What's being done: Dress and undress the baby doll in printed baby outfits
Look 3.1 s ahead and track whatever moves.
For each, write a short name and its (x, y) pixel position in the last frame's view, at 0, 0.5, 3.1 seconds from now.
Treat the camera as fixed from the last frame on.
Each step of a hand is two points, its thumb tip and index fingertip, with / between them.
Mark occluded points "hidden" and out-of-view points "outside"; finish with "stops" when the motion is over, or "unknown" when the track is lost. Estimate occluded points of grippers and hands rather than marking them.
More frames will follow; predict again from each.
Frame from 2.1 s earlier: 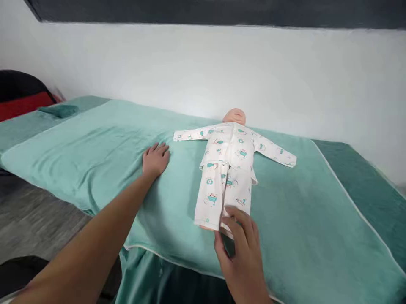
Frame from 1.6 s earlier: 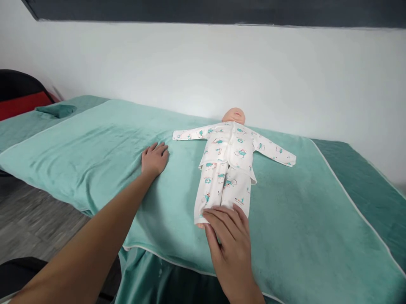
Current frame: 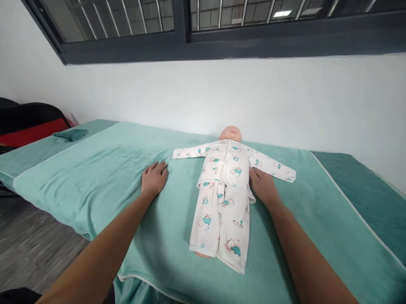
white printed baby shirt: (226, 164) (227, 164) (225, 173)
left hand: (165, 169)/(169, 165) (165, 168)/(169, 157) (86, 252)/(65, 241)
right hand: (248, 167)/(250, 180) (289, 167)/(284, 175) (205, 234)/(205, 198)

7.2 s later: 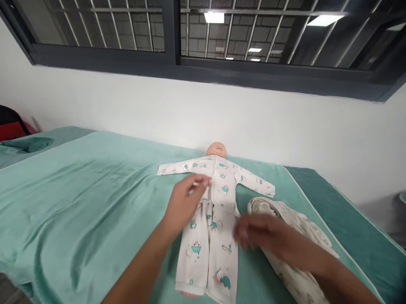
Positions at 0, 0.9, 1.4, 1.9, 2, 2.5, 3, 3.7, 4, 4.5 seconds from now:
left hand: (206, 179)/(211, 182) (212, 160)/(222, 159) (213, 160)/(219, 160) (212, 165)/(215, 166) (211, 165)/(215, 167) (211, 164)/(216, 166) (214, 165)/(218, 166) (213, 165)/(218, 168) (212, 166)/(216, 172) (211, 165)/(214, 167)
right hand: (238, 228)/(239, 238) (223, 159)/(217, 155) (225, 159)/(220, 155) (223, 167)/(219, 161) (224, 169)/(219, 165) (224, 173)/(216, 168) (222, 172)/(217, 170) (222, 174)/(218, 169) stops

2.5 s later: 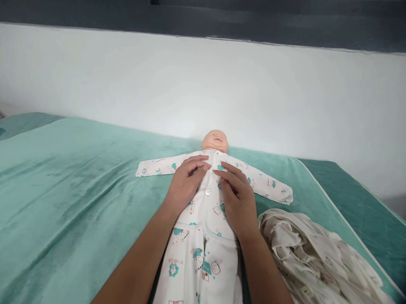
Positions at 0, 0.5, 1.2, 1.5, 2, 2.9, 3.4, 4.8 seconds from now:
left hand: (206, 166)/(213, 168) (209, 167)/(216, 168) (208, 168)/(216, 171) (207, 169)/(213, 178) (206, 167)/(210, 170) (206, 169)/(213, 170) (203, 172)/(215, 172) (207, 195)/(203, 196)
right hand: (224, 178)/(213, 171) (221, 178)/(214, 174) (221, 179)/(215, 172) (220, 180)/(218, 173) (221, 179)/(219, 170) (220, 179)/(214, 173) (222, 178)/(220, 168) (223, 185)/(213, 195)

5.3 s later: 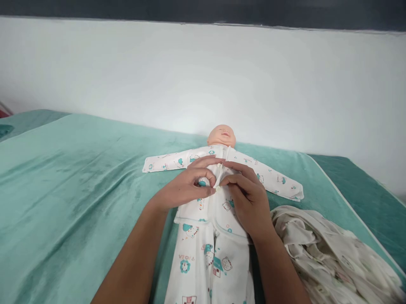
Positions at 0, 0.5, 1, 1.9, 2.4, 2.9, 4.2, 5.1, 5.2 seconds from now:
white printed baby shirt: (218, 186) (217, 186) (218, 186) (223, 182) (224, 183) (220, 179) (180, 178) (181, 194) (180, 195)
left hand: (214, 189)/(211, 190) (214, 188)/(211, 190) (218, 184)/(224, 187) (218, 173)/(222, 166) (221, 174)/(224, 168) (209, 167)/(204, 174) (148, 173)/(159, 163) (185, 161)/(194, 151) (181, 160)/(190, 150)
right hand: (232, 181)/(220, 186) (230, 183)/(222, 194) (233, 180)/(228, 185) (250, 168)/(253, 176) (235, 175)/(232, 159) (237, 174)/(229, 163) (260, 183)/(247, 161) (243, 168)/(235, 153) (248, 167)/(238, 154)

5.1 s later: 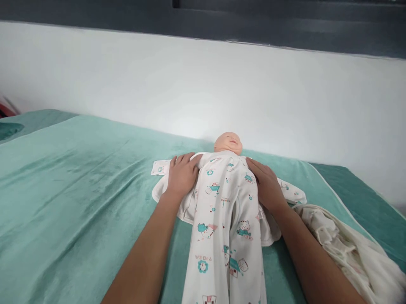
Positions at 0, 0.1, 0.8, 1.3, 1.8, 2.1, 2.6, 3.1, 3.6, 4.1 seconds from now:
baby doll: (226, 191) (226, 191) (226, 191) (226, 191) (226, 188) (228, 187) (236, 188) (243, 188) (228, 188) (226, 192)
left hand: (193, 166)/(201, 156) (190, 164)/(198, 156) (190, 169)/(197, 156) (190, 170)/(192, 156) (190, 171)/(190, 155) (189, 171)/(190, 156) (188, 170)/(188, 157) (185, 166)/(182, 163) (173, 165)/(175, 161) (171, 170)/(173, 153)
right hand: (250, 174)/(242, 160) (254, 174)/(244, 160) (246, 174)/(240, 160) (254, 168)/(244, 154) (204, 171)/(194, 159) (201, 168)/(197, 162) (199, 163)/(198, 162) (205, 160)/(205, 163) (206, 154)/(202, 151) (260, 178)/(253, 165)

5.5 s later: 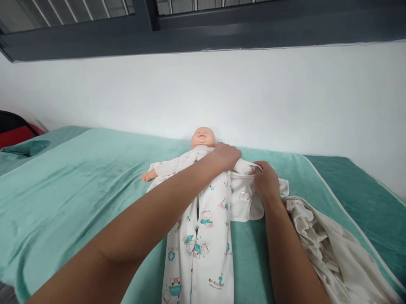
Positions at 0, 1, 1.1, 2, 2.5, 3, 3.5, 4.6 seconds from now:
baby doll: (203, 184) (194, 188) (197, 189) (208, 186) stops
white printed baby shirt: (244, 194) (239, 191) (241, 192) (219, 200) stops
white printed baby pants: (200, 235) (200, 235) (200, 235) (191, 220) (188, 221) (189, 224) (188, 225) (181, 275)
left hand: (226, 163)/(232, 162) (218, 161)/(226, 158) (226, 166)/(232, 162) (196, 159)/(196, 159) (201, 163)/(198, 168) (201, 164)/(194, 176) (198, 163)/(189, 177) (179, 205)/(174, 195)
right hand: (257, 169)/(251, 164) (263, 165)/(267, 157) (269, 165)/(276, 159) (231, 164)/(229, 160) (202, 177)/(206, 165) (203, 173)/(216, 179) (207, 169)/(224, 180) (215, 205)/(222, 198)

